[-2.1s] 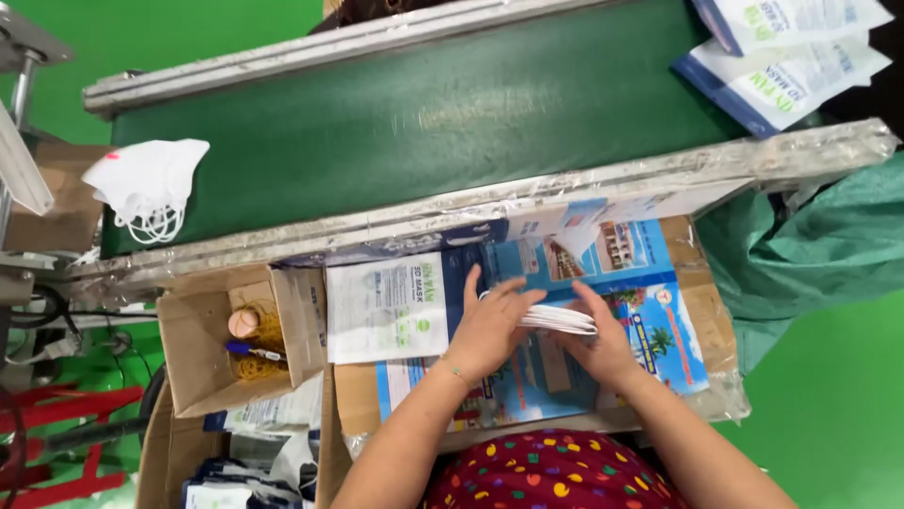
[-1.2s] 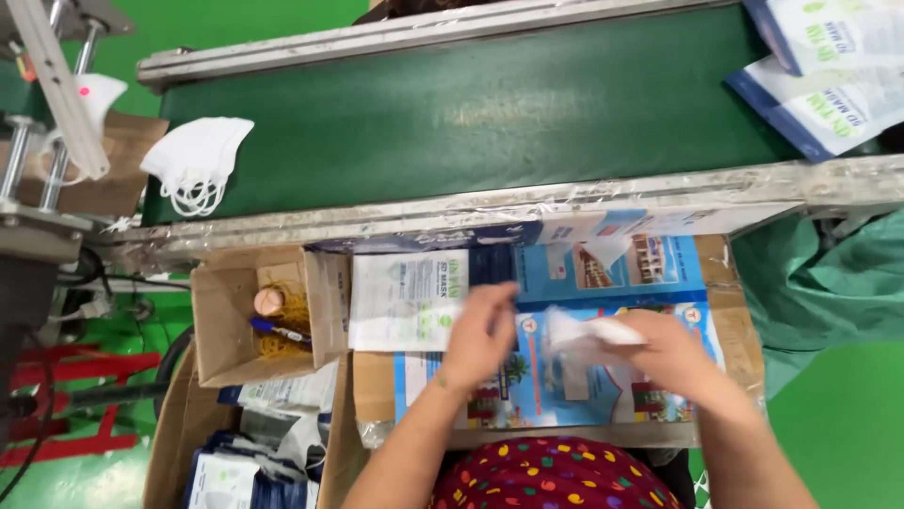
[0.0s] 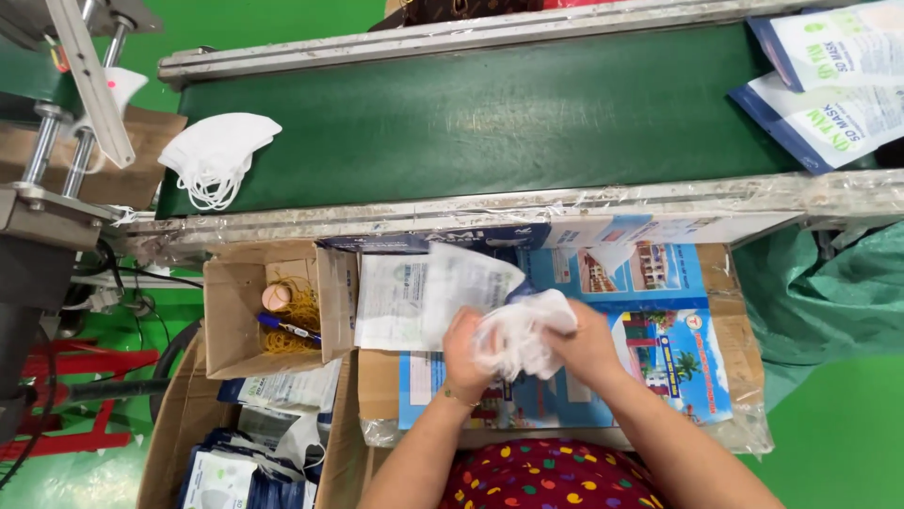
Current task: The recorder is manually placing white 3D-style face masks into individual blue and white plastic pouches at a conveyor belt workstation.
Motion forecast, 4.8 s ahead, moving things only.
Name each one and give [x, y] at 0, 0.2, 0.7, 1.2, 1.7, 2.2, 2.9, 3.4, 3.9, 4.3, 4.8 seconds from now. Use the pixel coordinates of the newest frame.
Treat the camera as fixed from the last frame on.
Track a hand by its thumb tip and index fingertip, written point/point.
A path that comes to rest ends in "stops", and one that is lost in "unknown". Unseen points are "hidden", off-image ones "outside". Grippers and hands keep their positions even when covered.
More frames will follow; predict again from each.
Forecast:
stack of white masks: [525, 332] [563, 322] hidden hidden hidden hidden hidden hidden hidden hidden hidden
blue and white mask pouch: [473, 290] [481, 308] [529, 361] [514, 366] [527, 344] [753, 64] stops
stack of white masks: [219, 153] [219, 153] [219, 153] [219, 153] [219, 153] [289, 136] [582, 288] [589, 285] [590, 315] [590, 336] [628, 303]
blue and white mask pouch: [393, 301] [393, 301] [393, 301] [393, 301] [393, 301] [393, 301] [393, 301] [393, 301] [393, 301] [393, 301] [421, 312]
left hand: [514, 335]/[503, 327] [528, 333]/[519, 336] [529, 326]/[526, 323] [512, 338]/[508, 333] [483, 305]/[485, 301] [301, 171]/[294, 147] [530, 302]/[542, 288] [539, 321]/[554, 309] [559, 358]/[567, 276] [565, 350]/[585, 300] [484, 311]/[474, 290]
right hand: [541, 330]/[541, 311] [545, 319]/[545, 312] [551, 381]/[538, 368] [556, 365]/[543, 348] [577, 338]/[578, 332] [638, 311]/[620, 303] [593, 321]/[612, 262] [598, 315]/[616, 286] [571, 342]/[595, 284] [590, 344]/[575, 325] [630, 307]/[627, 292]

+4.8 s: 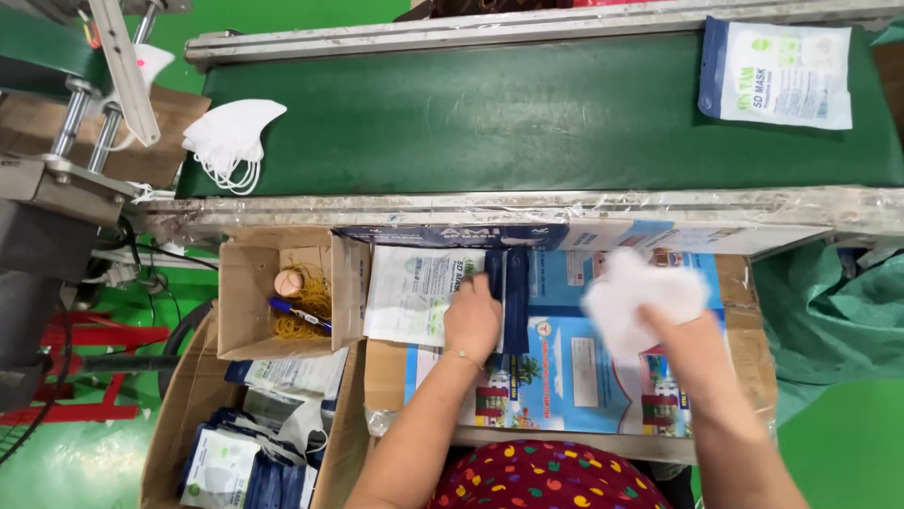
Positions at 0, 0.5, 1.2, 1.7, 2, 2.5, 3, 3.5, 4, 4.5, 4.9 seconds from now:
stack of white masks: [643, 300] [546, 332] hidden hidden hidden hidden hidden hidden hidden hidden hidden
blue and white mask pouch: [431, 297] [495, 280] [543, 361] [534, 363] [536, 350] [831, 79] stops
stack of white masks: [230, 139] [230, 139] [230, 139] [230, 139] [230, 139] [230, 139] [230, 139] [345, 93] [578, 282] [583, 333] [583, 324]
left hand: [492, 302]/[484, 280] [530, 337]/[518, 320] [552, 339]/[545, 335] [540, 336]/[536, 330] [532, 338]/[523, 332] [543, 342]/[543, 299] [426, 202]/[398, 156] [348, 137]/[345, 119] [526, 319]/[520, 252] [556, 349]/[575, 283] [554, 348]/[576, 296]
right hand: [641, 307]/[640, 292] [550, 334]/[559, 317] [556, 382]/[548, 366] [551, 360]/[557, 309] [564, 348]/[567, 345] [619, 299]/[607, 288] [580, 328]/[579, 318] [584, 319]/[582, 310] [601, 322]/[619, 288] [571, 348]/[589, 300] [566, 354]/[575, 316]

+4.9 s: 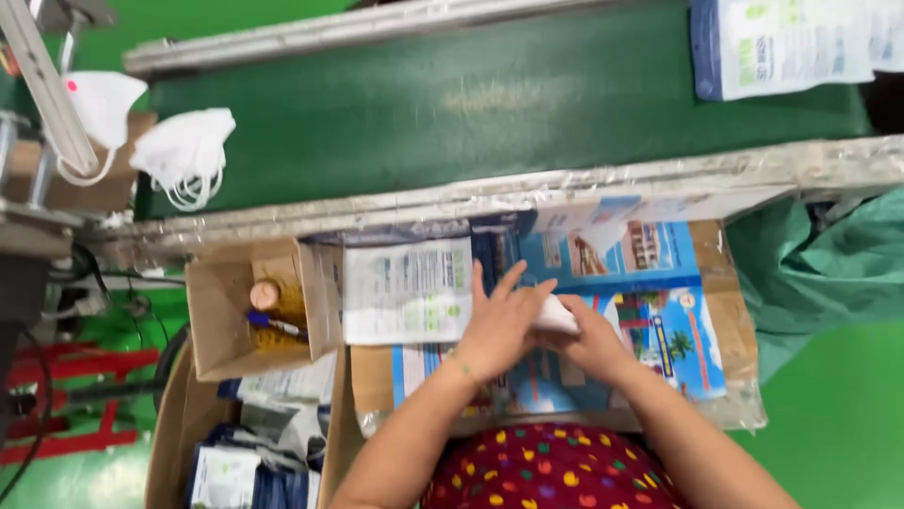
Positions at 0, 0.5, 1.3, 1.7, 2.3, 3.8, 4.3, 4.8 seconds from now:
stack of white masks: [555, 314] [569, 318] [477, 343] [513, 312] hidden hidden hidden hidden
blue and white mask pouch: [414, 291] [414, 291] [445, 287] [445, 305] [492, 357] [510, 297] [747, 54] [747, 54]
stack of white masks: [185, 153] [185, 153] [185, 153] [185, 153] [185, 153] [185, 153] [270, 129] [503, 255]
left hand: [533, 339]/[547, 286] [499, 310]/[510, 280] [502, 331]/[489, 318] [507, 326]/[500, 330] [485, 312]/[481, 310] [437, 296]/[431, 283] [285, 165]/[255, 135] [479, 293]/[494, 269]
right hand: [547, 343]/[552, 304] [598, 327]/[580, 303] [505, 338]/[509, 314] [528, 321]/[521, 314] [529, 370]/[526, 340] [588, 290]/[589, 286] [565, 312]/[563, 291] [568, 306]/[549, 247]

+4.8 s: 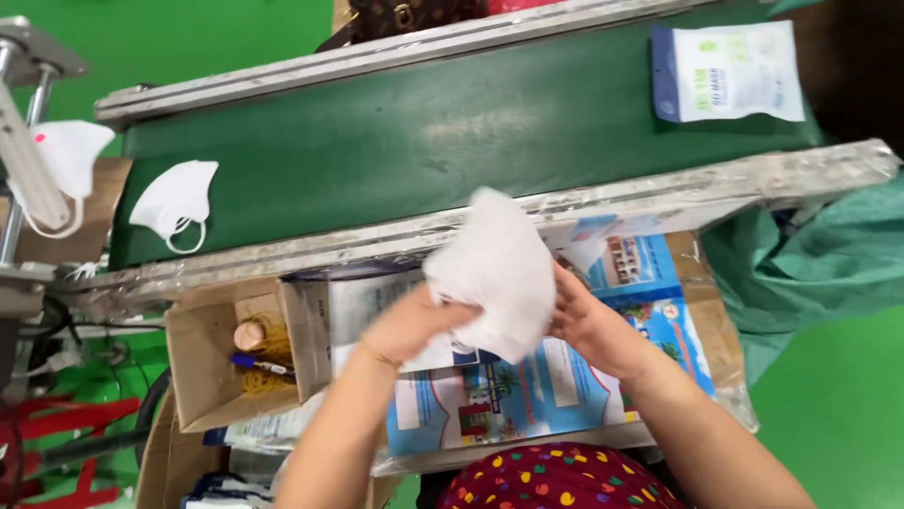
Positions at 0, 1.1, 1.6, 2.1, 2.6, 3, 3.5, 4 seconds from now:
stack of white masks: [494, 276] [552, 331] [713, 393] [501, 407] [527, 326] hidden hidden hidden
blue and white mask pouch: [388, 318] [388, 318] [389, 325] [397, 324] [443, 327] [497, 378] [506, 404] [580, 230]
left hand: [472, 314]/[486, 287] [523, 342]/[527, 294] [464, 316]/[448, 290] [464, 308]/[456, 311] [504, 341]/[495, 342] [494, 334]/[494, 332] [512, 358]/[514, 353] [438, 335]/[423, 305]
right hand: [563, 322]/[539, 262] [548, 351]/[550, 308] [622, 330]/[609, 323] [531, 393]/[521, 368] [525, 328]/[517, 323] [540, 378]/[527, 375] [531, 358]/[524, 351] [624, 254]/[625, 227]

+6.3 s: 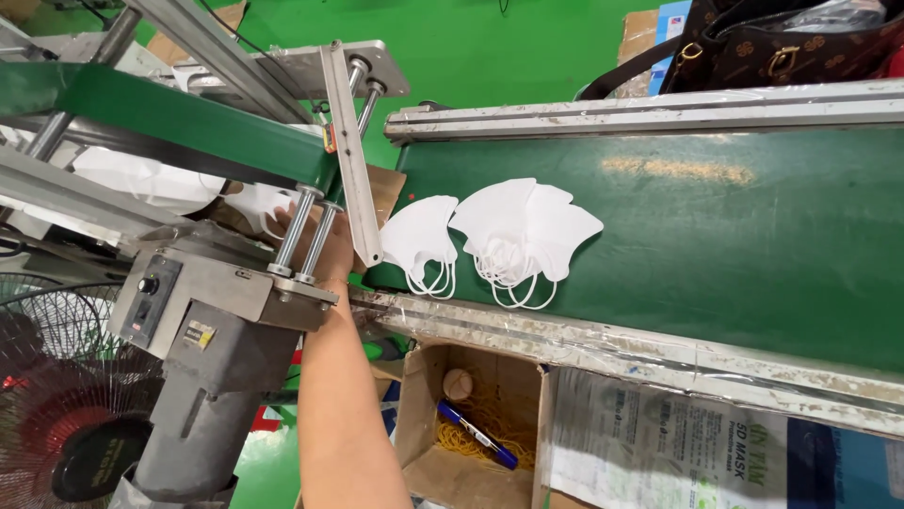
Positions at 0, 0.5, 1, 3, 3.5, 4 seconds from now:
single white mask: [261, 206] [295, 211] [346, 233] [334, 340] [362, 334] [350, 508]
left hand: [333, 210]/[290, 205] [324, 224]/[304, 213] [346, 269]/[338, 250] [348, 333]/[320, 327] [366, 349]/[366, 346] outside

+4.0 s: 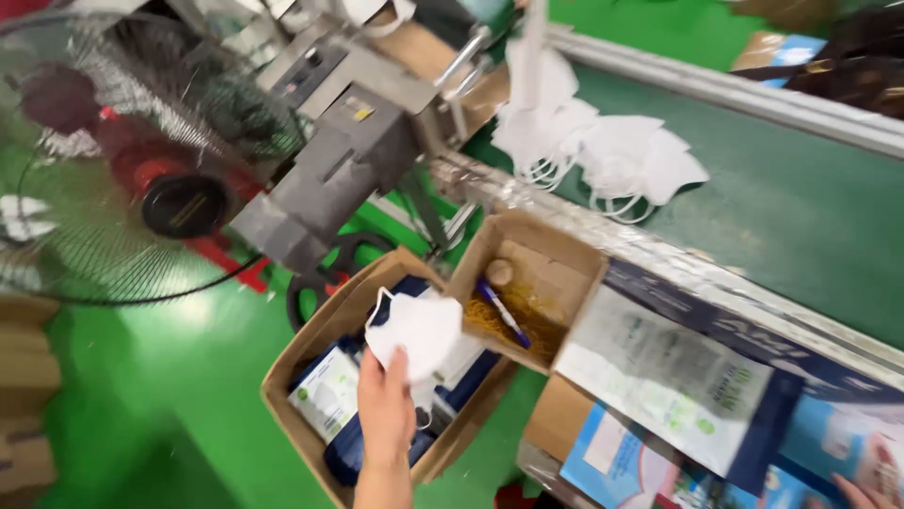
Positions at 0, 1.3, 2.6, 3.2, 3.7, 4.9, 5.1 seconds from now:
stack of white masks: [640, 163] [776, 431] [760, 495] outside outside outside outside
blue and white mask pouch: [675, 382] [675, 382] [675, 382] [675, 382] [653, 385] [650, 381] [677, 393]
left hand: [398, 352]/[396, 333] [775, 470]/[779, 444] [756, 492]/[793, 469] [740, 452]/[755, 423] [723, 451]/[723, 435] [732, 425]/[715, 407] [758, 450]/[735, 444]
right hand: [853, 485]/[872, 461] outside outside/[785, 507] outside outside outside outside

